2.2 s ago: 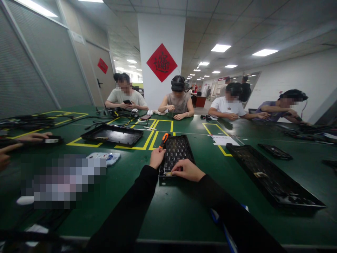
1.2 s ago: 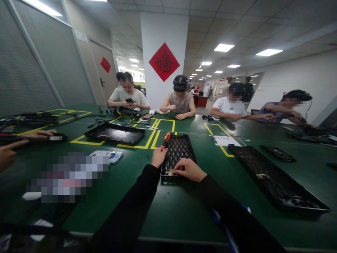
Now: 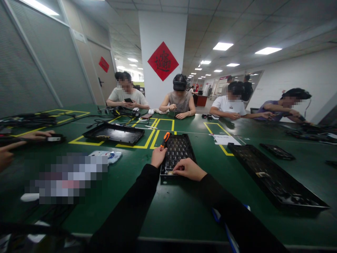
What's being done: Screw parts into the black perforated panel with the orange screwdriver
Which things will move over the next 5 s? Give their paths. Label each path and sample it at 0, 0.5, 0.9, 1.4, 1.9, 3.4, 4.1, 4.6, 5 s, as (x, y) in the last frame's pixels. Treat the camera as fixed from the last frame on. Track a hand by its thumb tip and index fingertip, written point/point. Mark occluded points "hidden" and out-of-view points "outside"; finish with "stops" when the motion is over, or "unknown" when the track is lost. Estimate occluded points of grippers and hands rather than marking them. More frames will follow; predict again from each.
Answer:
orange screwdriver: (165, 139) (165, 133) (181, 148) (199, 147) (197, 151) (189, 153) (193, 153) stops
left hand: (166, 148)/(162, 154) (162, 143)/(165, 144) (173, 149)/(175, 147) (166, 149)/(168, 142) (166, 151)/(169, 146) (164, 155)/(165, 153) (165, 157)/(170, 161) (163, 152)/(170, 163) (163, 152)/(171, 164)
right hand: (175, 173)/(173, 172) (178, 161)/(176, 162) (181, 155)/(186, 142) (196, 146)/(194, 147) (191, 151)/(192, 155) (185, 155)/(188, 156) (188, 153)/(190, 156) stops

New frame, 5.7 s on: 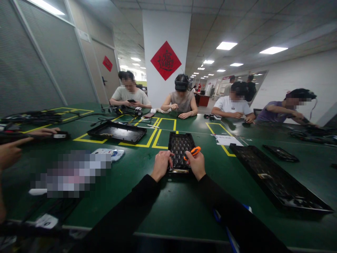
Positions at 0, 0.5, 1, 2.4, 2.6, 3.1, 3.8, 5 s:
orange screwdriver: (193, 153) (195, 152) (184, 143) (186, 148) (185, 148) (186, 149) stops
left hand: (169, 151)/(175, 159) (169, 152)/(174, 164) (175, 157)/(178, 162) (178, 164)/(177, 166) stops
right hand: (187, 151)/(189, 157) (189, 150)/(191, 157) (181, 143)/(182, 146) (182, 150)/(181, 150) (182, 150)/(180, 151) (181, 151)/(179, 151) (182, 150)/(180, 151) (181, 153)/(181, 150)

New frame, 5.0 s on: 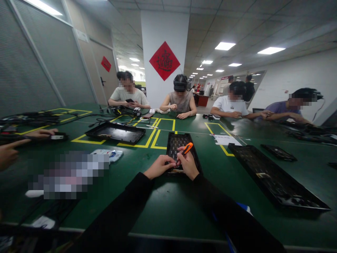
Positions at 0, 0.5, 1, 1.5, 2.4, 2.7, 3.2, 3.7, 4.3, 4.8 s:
right hand: (179, 154)/(179, 150) (177, 154)/(177, 151) (177, 154)/(178, 155) (176, 154)/(179, 152) (177, 153)/(177, 155) (177, 154)/(179, 160) (178, 153)/(178, 154) stops

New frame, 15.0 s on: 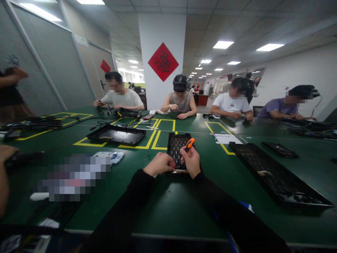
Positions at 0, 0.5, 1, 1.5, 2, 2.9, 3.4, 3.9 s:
left hand: (173, 170)/(174, 168) (174, 170)/(174, 163) (178, 170)/(176, 162) (173, 172)/(174, 169) (174, 170)/(174, 168) (173, 156)/(175, 162) stops

